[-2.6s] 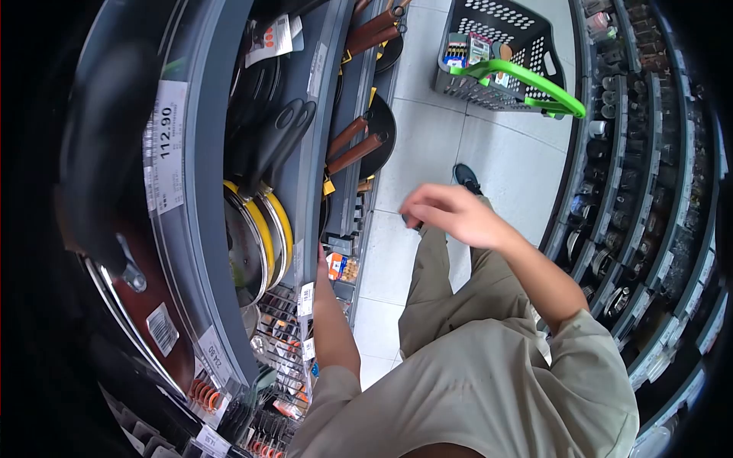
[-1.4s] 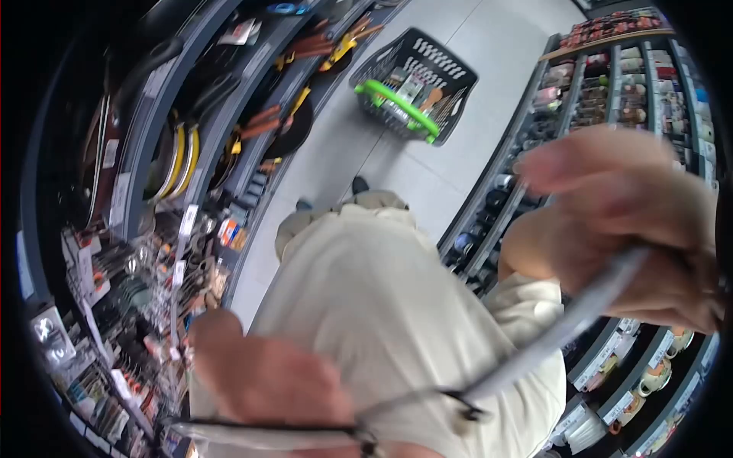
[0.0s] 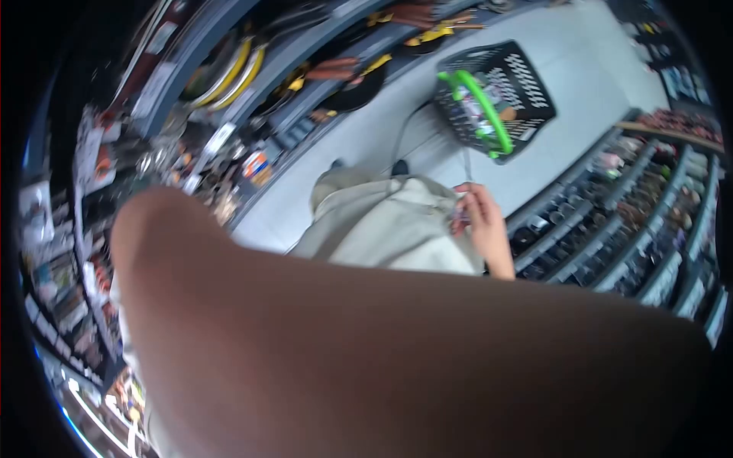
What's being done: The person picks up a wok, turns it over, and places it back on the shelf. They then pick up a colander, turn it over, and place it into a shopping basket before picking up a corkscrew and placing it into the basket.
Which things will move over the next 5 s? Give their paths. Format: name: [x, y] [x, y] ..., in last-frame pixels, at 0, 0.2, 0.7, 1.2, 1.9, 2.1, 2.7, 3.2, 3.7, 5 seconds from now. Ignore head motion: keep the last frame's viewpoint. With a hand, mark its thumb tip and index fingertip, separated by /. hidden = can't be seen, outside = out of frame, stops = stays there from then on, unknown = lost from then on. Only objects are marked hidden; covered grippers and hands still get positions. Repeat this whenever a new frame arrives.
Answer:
thin-framed eyeglasses: [426, 204] [433, 201] [427, 207] [424, 208] [419, 208] [413, 210] [413, 211] [415, 215] [415, 208] [412, 200]
left hand: outside/[492, 448] outside/[482, 449] [454, 453]/[476, 444] outside/[507, 450] [513, 439]/[527, 433] [515, 437]/[529, 431] [524, 443]/[538, 436] [516, 447]/[530, 441] [539, 428]/[550, 422] [526, 446]/[539, 440]
right hand: [467, 196]/[457, 191] [471, 197]/[460, 192] [465, 195]/[455, 190] [460, 197]/[449, 190] [457, 197]/[447, 194] [452, 197]/[441, 193] [451, 202]/[440, 197] [453, 204]/[441, 199] [453, 198]/[441, 194] [452, 189]/[442, 186]

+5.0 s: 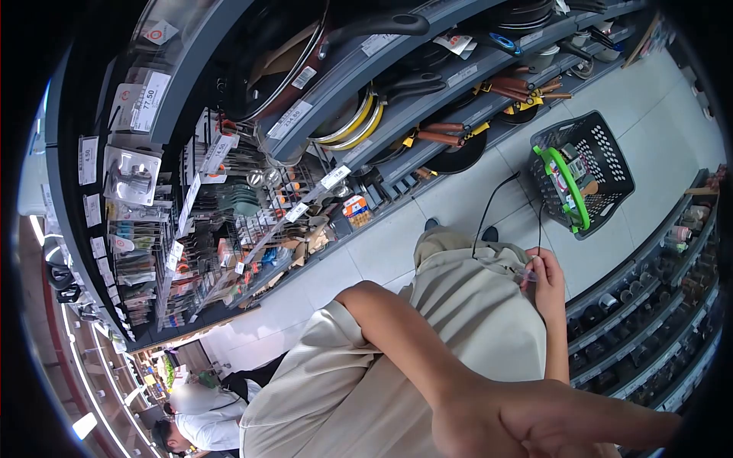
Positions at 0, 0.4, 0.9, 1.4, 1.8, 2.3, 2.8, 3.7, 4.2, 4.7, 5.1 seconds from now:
black shopping basket with green handle: [581, 172] [581, 172] [581, 172] [581, 172] [581, 172] [581, 172] [581, 172] [589, 166] [595, 155] [598, 150] [591, 164]
thin-framed eyeglasses: [503, 263] [503, 265] [509, 267] [551, 293] [544, 389] hidden hidden hidden hidden hidden hidden
left hand: outside outside [548, 444]/[560, 438] [499, 279]/[504, 264] [376, 431]/[421, 400] outside [385, 452]/[390, 451] [563, 187]/[563, 180] [576, 181]/[574, 175] [584, 180]/[582, 175] [564, 192]/[563, 185]
right hand: [536, 258]/[528, 254] [537, 258]/[528, 255] [546, 259]/[536, 254] [612, 291]/[613, 279] [602, 376]/[637, 390] [604, 424]/[628, 441] [624, 240]/[640, 222] [569, 193]/[575, 193] [578, 187]/[583, 191] [586, 189]/[590, 192] [565, 200]/[570, 204]

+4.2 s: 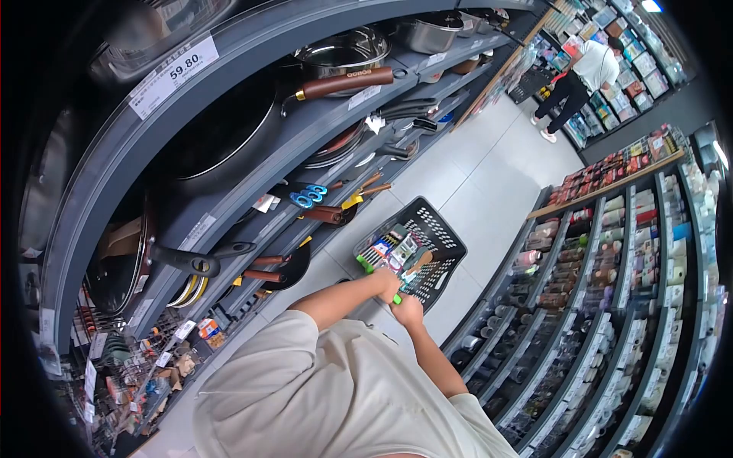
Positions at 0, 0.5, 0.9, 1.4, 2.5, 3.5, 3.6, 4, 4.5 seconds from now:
black shopping basket with green handle: [412, 251] [413, 244] [409, 267] [366, 315] [281, 367] [317, 359] [319, 363] [315, 359] [300, 352]
steel mesh colander with wire handle: [138, 304] [138, 304] [138, 304] [138, 304] [138, 304] [134, 296] [134, 289] [137, 280] [136, 298]
left hand: [387, 298]/[386, 291] [394, 297]/[393, 290] [377, 312]/[376, 304] [331, 353]/[331, 346] [285, 395]/[287, 391] [147, 333]/[135, 323] [143, 323]/[134, 314] [140, 301]/[136, 300] [138, 329]/[130, 319]
right hand: [390, 302]/[398, 301] [399, 300]/[404, 299] [381, 314]/[388, 313] [339, 355]/[347, 355] [301, 394]/[310, 395] [317, 390]/[326, 384] [316, 392]/[325, 387] [312, 398]/[317, 395] [308, 397]/[314, 395]

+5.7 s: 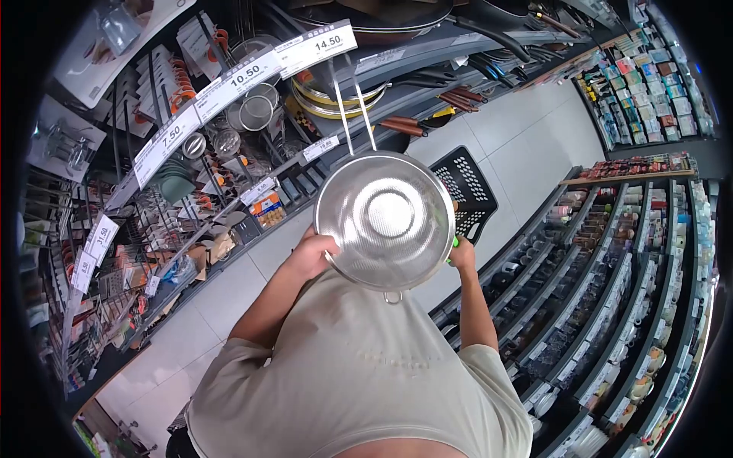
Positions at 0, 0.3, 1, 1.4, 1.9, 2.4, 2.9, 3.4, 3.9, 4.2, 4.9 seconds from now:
steel mesh colander with wire handle: [385, 221] [410, 251] [435, 284] [425, 281] [417, 251] [477, 219] [481, 209] [512, 222] [509, 223] [508, 228] [489, 227]
left hand: [334, 246]/[348, 218] [360, 264]/[374, 234] [405, 256]/[432, 254] [424, 248]/[449, 257] [419, 188]/[432, 157] [483, 199]/[477, 191] [462, 164]/[477, 178] [549, 228]/[557, 186] [552, 237]/[550, 201] [547, 244]/[550, 209] [534, 232]/[537, 195]
right hand: [447, 243]/[452, 242] [472, 198]/[464, 188] [532, 154]/[525, 175] [539, 197]/[530, 209] [475, 255]/[471, 262] [506, 267]/[501, 264] [572, 274]/[557, 283] [597, 270]/[582, 277] [591, 251]/[582, 263] [587, 243]/[577, 256] [578, 244]/[567, 258]

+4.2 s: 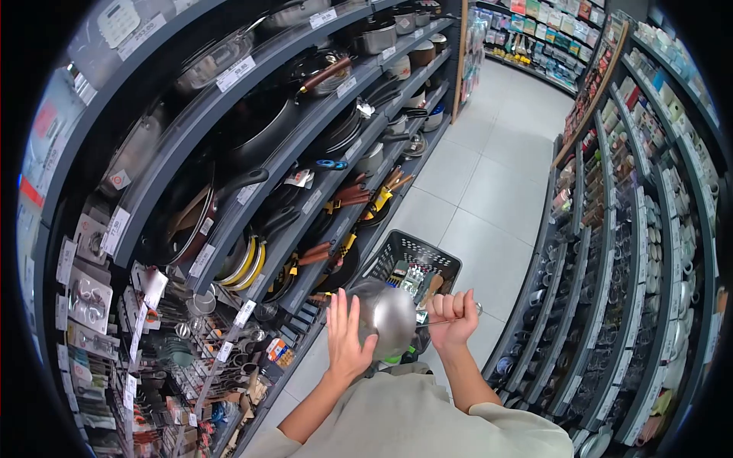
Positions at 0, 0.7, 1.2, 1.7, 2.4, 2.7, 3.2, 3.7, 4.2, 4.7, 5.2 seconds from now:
steel mesh colander with wire handle: [379, 319] [322, 338] [240, 340] [212, 342] [252, 336] [289, 336] [326, 353] [303, 330] [291, 318] [296, 336] [321, 326]
left hand: [376, 334]/[352, 298] [328, 337]/[311, 301] [267, 343]/[257, 312] [249, 349]/[239, 321] [275, 339]/[268, 310] [297, 326]/[291, 300] [321, 335]/[345, 335] [266, 325]/[270, 309] [254, 330]/[275, 315] [277, 327]/[293, 317] [281, 326]/[299, 316]
right hand: [471, 288]/[460, 315] [434, 308]/[421, 335] [353, 331]/[340, 357] [315, 328]/[308, 354] [376, 312]/[365, 338] [412, 306]/[398, 334] [450, 338]/[425, 350] [404, 300]/[411, 291] [362, 357]/[376, 356] [360, 364]/[374, 366] [389, 349]/[396, 349]

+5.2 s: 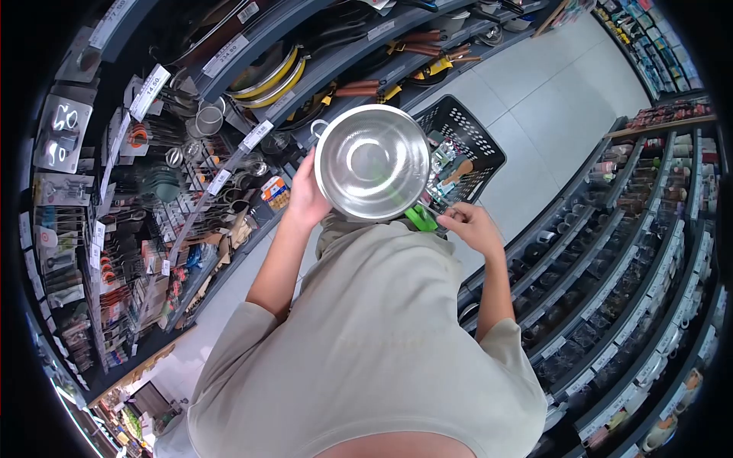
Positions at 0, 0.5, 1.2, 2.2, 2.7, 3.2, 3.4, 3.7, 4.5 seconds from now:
black shopping basket with green handle: [450, 155] [450, 155] [450, 155] [427, 186] [408, 183] [417, 184] [421, 184] [436, 170] [427, 172]
steel mesh colander with wire handle: [372, 163] [365, 130] [416, 150] hidden hidden hidden hidden [443, 160] [443, 160]
left hand: [315, 149]/[343, 143] [302, 133]/[335, 122] [380, 173]/[370, 147] [386, 163]/[386, 168] [383, 156]/[383, 167] unknown
right hand: [441, 220]/[447, 222] [421, 207]/[415, 212] [444, 200]/[441, 199] [428, 165]/[426, 165] [418, 170]/[417, 171] unknown

